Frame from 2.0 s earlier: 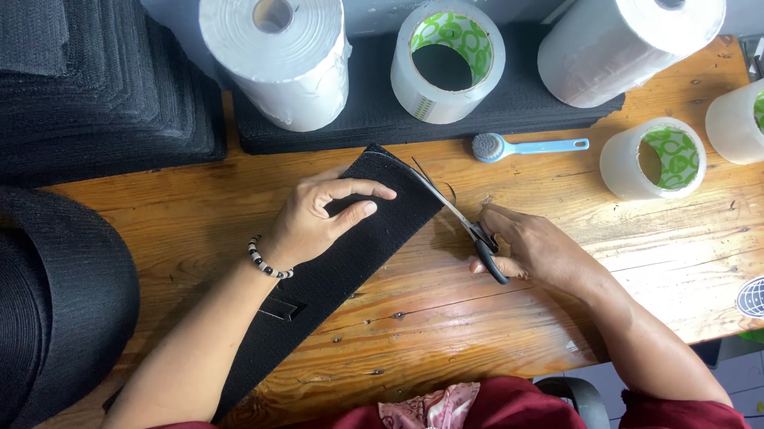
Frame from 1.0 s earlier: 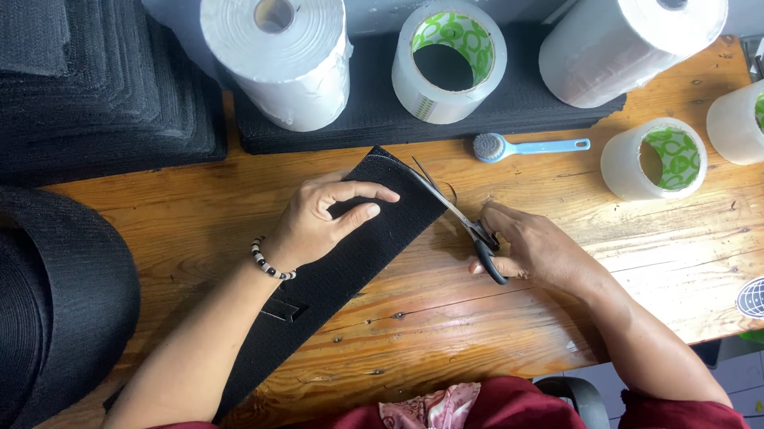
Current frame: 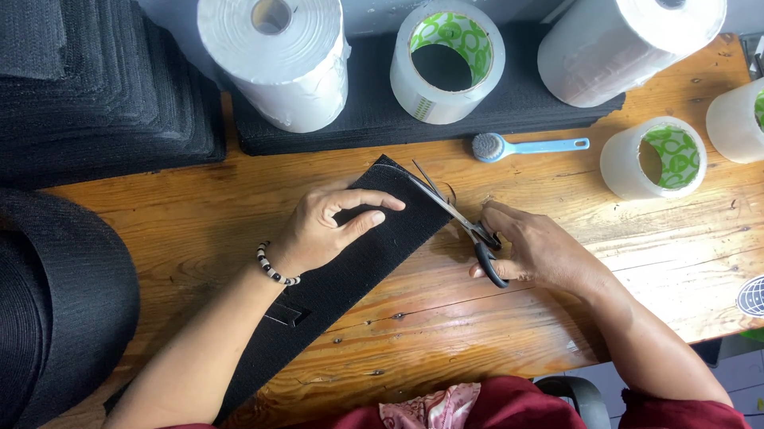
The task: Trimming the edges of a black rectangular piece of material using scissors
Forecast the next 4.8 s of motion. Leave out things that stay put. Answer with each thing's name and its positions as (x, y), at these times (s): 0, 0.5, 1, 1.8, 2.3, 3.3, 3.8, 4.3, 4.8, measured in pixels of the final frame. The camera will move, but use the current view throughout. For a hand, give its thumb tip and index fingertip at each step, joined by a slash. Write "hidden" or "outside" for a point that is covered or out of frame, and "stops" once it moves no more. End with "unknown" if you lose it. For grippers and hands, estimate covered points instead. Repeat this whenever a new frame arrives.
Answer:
black-handled scissors: (467, 224) (465, 223) (466, 224) (480, 217) (485, 221) (476, 233) (477, 201) (465, 205) (466, 200)
black rectangular fabric strip: (290, 305) (290, 305) (293, 309) (295, 310) stops
left hand: (382, 213)/(398, 201) (383, 212)/(399, 202) (387, 220)/(403, 212) (391, 219)/(407, 211) (401, 234)/(418, 226) (403, 234)/(421, 212) (405, 235)/(425, 213) (399, 219)/(421, 207) (397, 215)/(417, 201)
right hand: (468, 277)/(491, 242) (469, 275)/(493, 242) (468, 277)/(491, 241) (472, 254)/(490, 230) (474, 268)/(492, 238) (480, 279)/(499, 249) (462, 244)/(473, 229) (449, 234)/(461, 231) (448, 234)/(459, 229)

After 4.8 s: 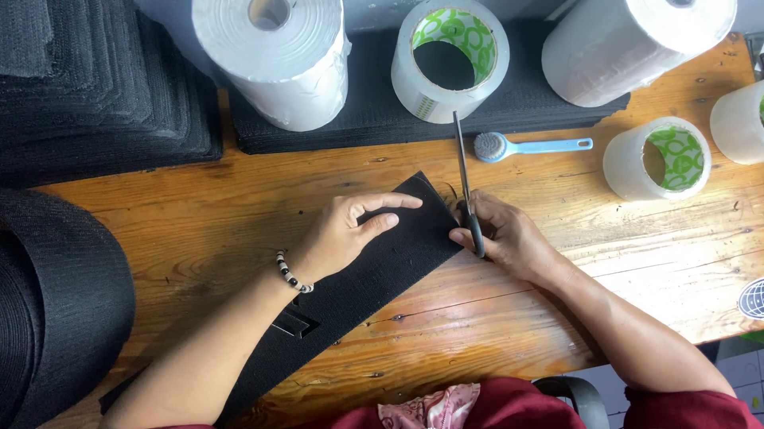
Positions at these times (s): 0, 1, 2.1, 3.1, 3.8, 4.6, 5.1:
black-handled scissors: (468, 200) (478, 235) (475, 235) (474, 234) stops
right hand: (450, 235)/(460, 230) (478, 272)/(489, 264) (474, 276)/(489, 265) (474, 279)/(490, 264) (467, 277)/(486, 267) stops

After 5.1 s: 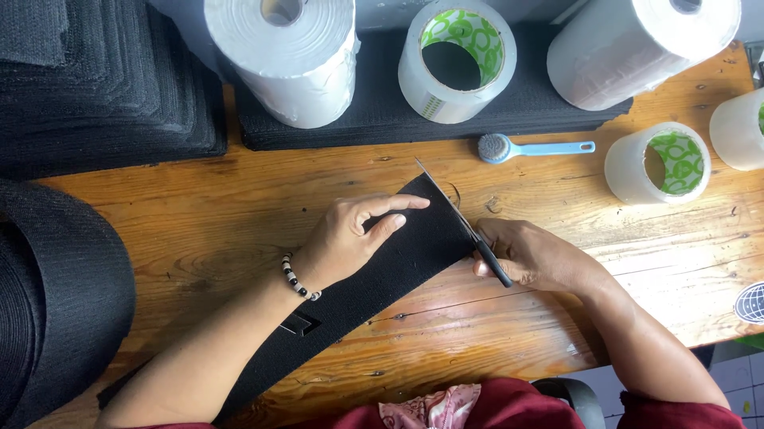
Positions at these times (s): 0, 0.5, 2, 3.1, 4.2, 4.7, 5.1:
black-handled scissors: (470, 231) (469, 230) (466, 229) (466, 228) (465, 227) (462, 223) (478, 210)
left hand: (401, 217)/(424, 198) (400, 215)/(423, 197) (405, 218)/(426, 202) (409, 222)/(430, 206) (412, 226)/(434, 212) stops
right hand: (466, 272)/(486, 264) (465, 270)/(487, 262) (465, 268)/(484, 260) (464, 265)/(480, 256) (463, 265)/(478, 256) (463, 260)/(479, 254) (468, 248)/(484, 235)

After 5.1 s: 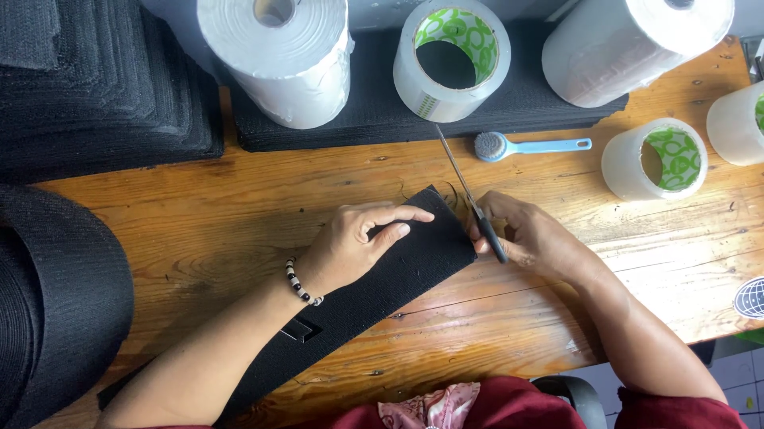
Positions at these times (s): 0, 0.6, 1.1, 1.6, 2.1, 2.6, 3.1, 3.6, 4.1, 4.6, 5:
black-handled scissors: (475, 209) (456, 211) (458, 210) (493, 192) (488, 198) (507, 190) (499, 197) (496, 199) (495, 202) (501, 197) (473, 205)
left hand: (407, 224)/(429, 212) (409, 226)/(413, 174) (411, 213)/(397, 230) (410, 219)/(403, 227) (410, 218)/(402, 228) (408, 219)/(402, 231) (408, 225)/(399, 238) (408, 223)/(402, 232) (409, 225)/(401, 235) (413, 228)/(398, 234) (410, 223)/(401, 225)
right hand: (466, 247)/(482, 234) (455, 239)/(465, 231) (460, 235)/(467, 228) (476, 218)/(479, 206) (477, 240)/(485, 222) (496, 239)/(487, 220) (486, 243)/(482, 220) (481, 245)/(482, 224) (475, 241)/(483, 230) (475, 224)/(481, 220) (453, 231)/(462, 225)

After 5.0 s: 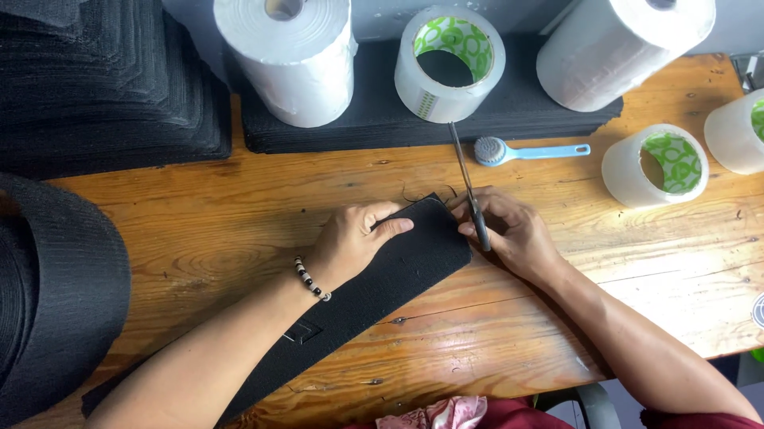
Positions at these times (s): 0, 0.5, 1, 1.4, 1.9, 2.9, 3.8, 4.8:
black-handled scissors: (472, 199) (459, 208) (488, 197) (479, 213) (480, 200) (469, 214) (470, 215) (477, 210)
right hand: (452, 226)/(462, 221) (441, 228)/(459, 221) (479, 241)/(494, 222) (482, 264)/(502, 233) (484, 246)/(504, 219) (485, 264)/(499, 227) (485, 263)/(502, 228) (488, 255)/(507, 223)

